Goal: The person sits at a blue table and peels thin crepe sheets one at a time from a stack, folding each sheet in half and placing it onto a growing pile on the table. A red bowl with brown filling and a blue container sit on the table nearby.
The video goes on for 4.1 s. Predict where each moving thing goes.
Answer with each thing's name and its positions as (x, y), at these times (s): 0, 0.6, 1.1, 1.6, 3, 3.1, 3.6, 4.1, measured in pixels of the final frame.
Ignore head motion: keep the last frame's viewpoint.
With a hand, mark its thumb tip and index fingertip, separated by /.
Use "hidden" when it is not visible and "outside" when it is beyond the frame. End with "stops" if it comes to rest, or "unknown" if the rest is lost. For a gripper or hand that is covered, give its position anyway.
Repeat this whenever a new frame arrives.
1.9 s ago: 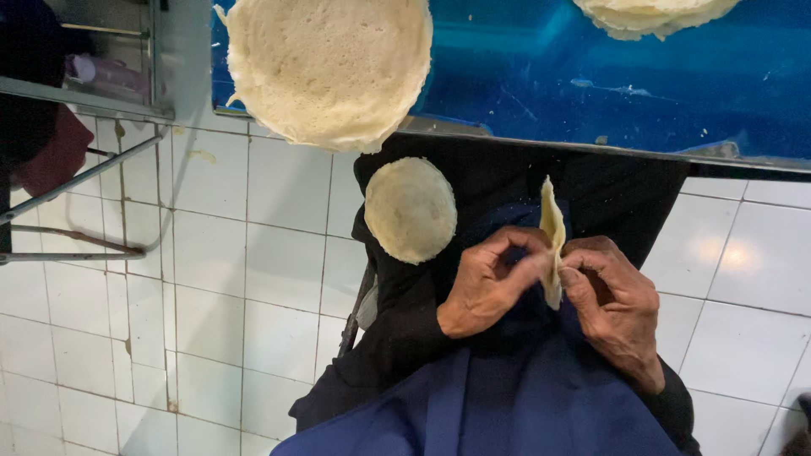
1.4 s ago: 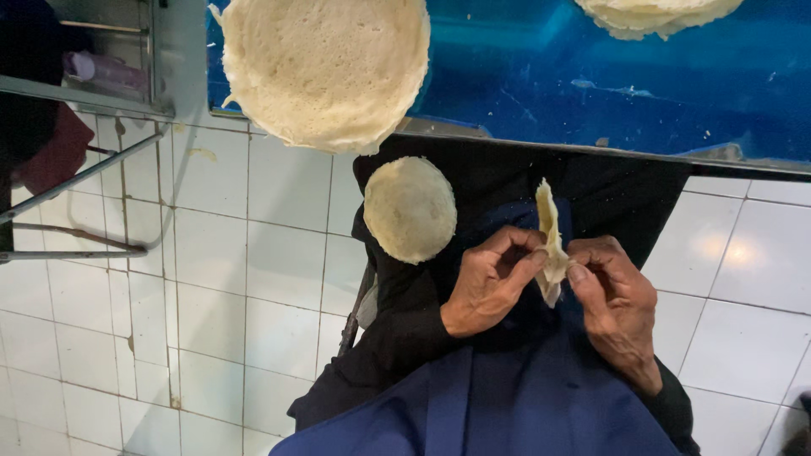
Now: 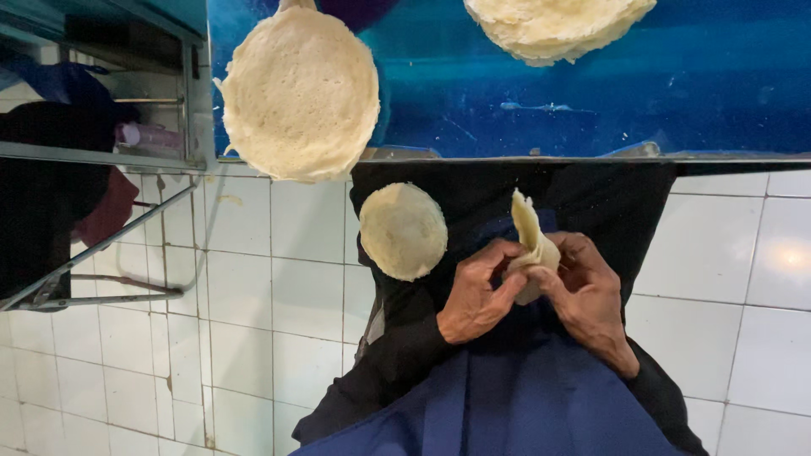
small bunch of thin crepe sheets: (532, 248) (509, 266) (510, 265) (492, 262) (409, 244) (404, 244) (417, 245) (428, 246)
thin round crepe sheet: hidden hidden hidden (519, 245) outside outside outside outside
left hand: (527, 270)/(524, 254) (514, 262)/(507, 244) (496, 269)/(492, 257) (486, 252)/(487, 244) (392, 223)/(400, 207) (387, 223)/(394, 205) (405, 223)/(413, 213) (419, 222)/(430, 213)
right hand: (540, 273)/(544, 247) (531, 275)/(534, 263) (525, 258)/(519, 246) (538, 247)/(528, 237) outside outside outside outside

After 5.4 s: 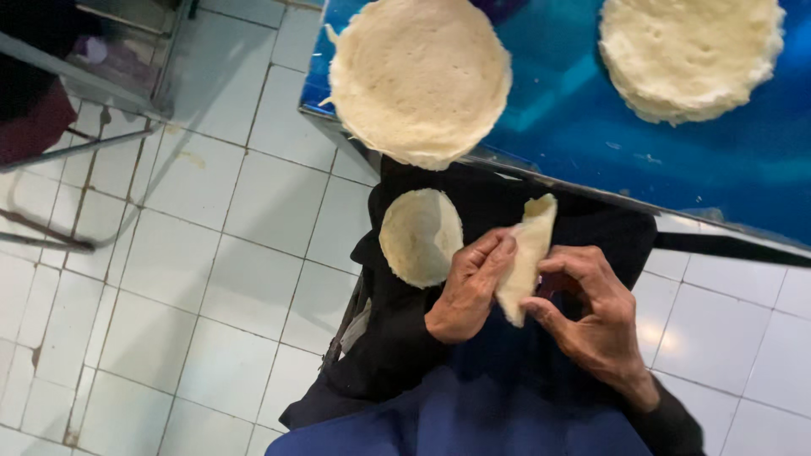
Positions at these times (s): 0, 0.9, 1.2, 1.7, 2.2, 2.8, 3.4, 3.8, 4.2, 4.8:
small bunch of thin crepe sheets: (526, 258) (554, 241) (551, 263) (544, 263) (523, 284) (508, 265) (454, 234) (451, 236) (457, 239) (554, 259)
thin round crepe sheet: hidden hidden hidden hidden (569, 275) (612, 279) outside (695, 32) (680, 32) (701, 85)
left hand: (508, 246)/(531, 237) (544, 288)/(544, 273) (531, 278)/(539, 275) (530, 293)/(535, 286) (517, 275)/(517, 265) (462, 247)/(471, 226) (425, 220)/(434, 199) (425, 221)/(436, 205) (433, 228)/(444, 210) (522, 258)/(552, 255)
right hand: (528, 300)/(544, 266) (548, 298)/(553, 284) (557, 302)/(552, 289) (563, 293)/(560, 274) (576, 285)/(566, 272) (644, 300)/(638, 291) outside (741, 9)/outside (778, 19)/outside (542, 313)/(574, 273)

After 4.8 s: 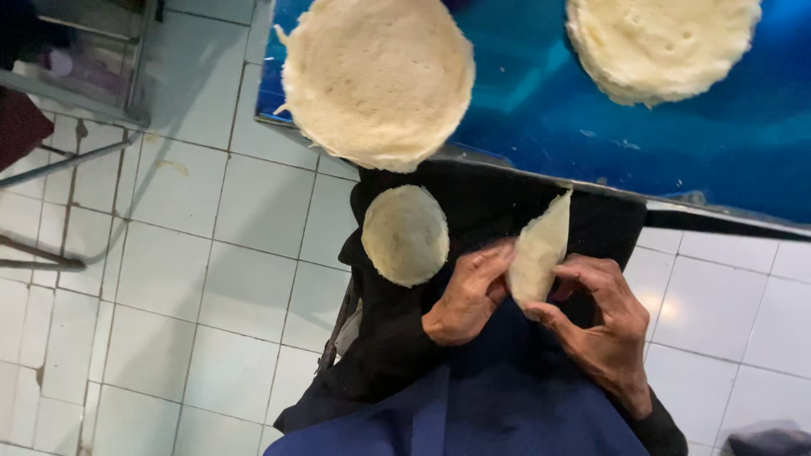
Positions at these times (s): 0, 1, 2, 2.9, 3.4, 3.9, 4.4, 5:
small bunch of thin crepe sheets: (539, 251) (575, 258) (565, 261) (547, 282) (533, 280) (528, 278) (522, 270) (514, 283)
left hand: (506, 251)/(537, 246) (555, 324)/(559, 300) (550, 303)/(550, 291) (536, 297)/(539, 291) (525, 283)/(521, 275) (509, 288)/(502, 270) (508, 280)/(510, 264) (515, 269)/(519, 254)
right hand: (529, 306)/(558, 265) (572, 294)/(574, 276) (566, 293)/(565, 275) (563, 296)/(562, 289) (563, 286)/(558, 277) (560, 286)/(553, 276) (550, 279)/(542, 267) (557, 280)/(556, 274)

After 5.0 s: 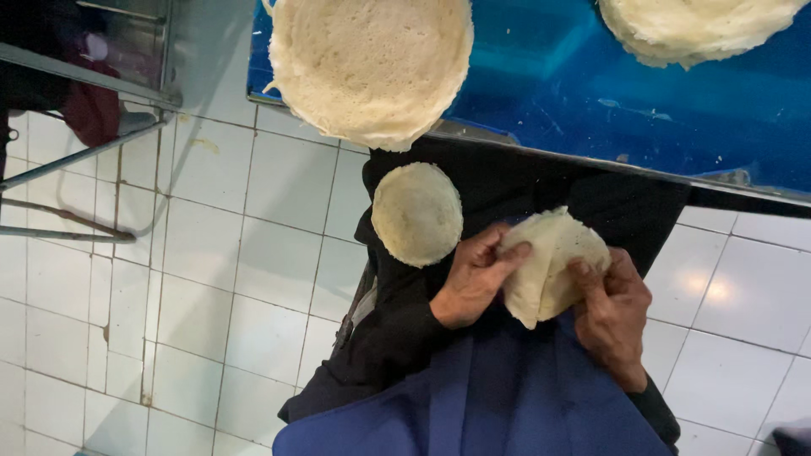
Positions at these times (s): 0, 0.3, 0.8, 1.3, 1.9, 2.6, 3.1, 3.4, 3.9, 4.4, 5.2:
small bunch of thin crepe sheets: (530, 266) (513, 259) (494, 250) (449, 225) (444, 227) (490, 238) (562, 210) (575, 231) (577, 255) (569, 253) (540, 243)
thin round crepe sheet: (573, 257) (572, 256) (629, 273) outside outside (696, 30) stops
left hand: (530, 252)/(537, 236) (494, 246)/(506, 235) (437, 221)/(451, 197) (417, 210)/(434, 192) (423, 207)/(437, 193) (472, 215)/(484, 202) (525, 229)/(547, 208) (556, 267)/(566, 252) (564, 280)/(574, 266) (548, 261)/(564, 256) (523, 230)/(534, 227)
right hand: (578, 263)/(578, 258) (593, 261)/(589, 253) (688, 274)/(674, 273) outside outside (676, 41)/outside (550, 263)/(566, 246) (550, 289)/(579, 266) (584, 276)/(581, 269) (565, 290)/(576, 273) (515, 298)/(558, 265)

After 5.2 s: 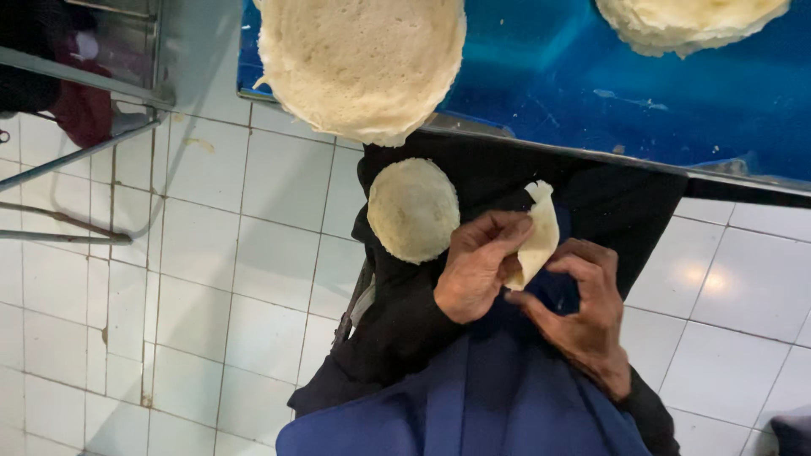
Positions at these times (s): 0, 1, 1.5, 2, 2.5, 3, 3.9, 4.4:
small bunch of thin crepe sheets: (537, 237) (569, 243) (561, 238) (558, 252) (564, 250) (551, 261) (545, 249) (547, 266)
left hand: (520, 225)/(531, 222) (554, 274)/(553, 249) (556, 270)/(561, 248) (557, 269)/(554, 253) (562, 277)/(557, 256) (548, 257)/(550, 248) (541, 272)/(547, 261) (544, 281)/(548, 249)
right hand: (513, 293)/(555, 259) (598, 279)/(584, 253) (577, 277)/(571, 262) (584, 268)/(568, 260) (582, 266)/(566, 261) (558, 290)/(564, 266) (547, 293)/(562, 272) (580, 281)/(571, 277)

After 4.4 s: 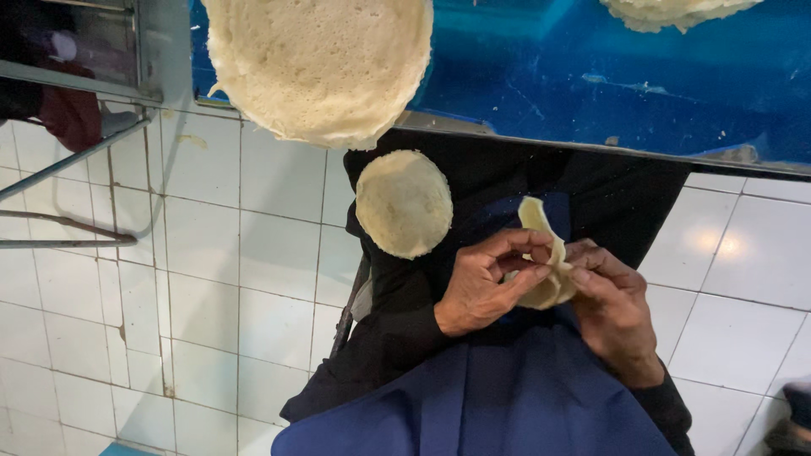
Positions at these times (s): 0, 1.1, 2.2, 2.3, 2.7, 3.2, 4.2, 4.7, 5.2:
small bunch of thin crepe sheets: (545, 257) (550, 252) (540, 249) (540, 241) (532, 247) (485, 243) (396, 213) (400, 217) (406, 223)
thin round crepe sheet: hidden hidden hidden hidden hidden (586, 255) outside outside outside
left hand: (542, 273)/(545, 239) (528, 259)/(531, 246) (532, 241)/(535, 236) (533, 244)/(536, 233) (509, 224)/(513, 219) (450, 204)/(462, 196) (373, 187)/(386, 173) (380, 189)/(398, 172) (387, 193)/(407, 181)
right hand: (579, 271)/(570, 268) (601, 265)/(593, 251) (589, 260)/(579, 245) (573, 263)/(560, 242) (575, 257)/(567, 248) (637, 260)/(627, 257) outside outside outside

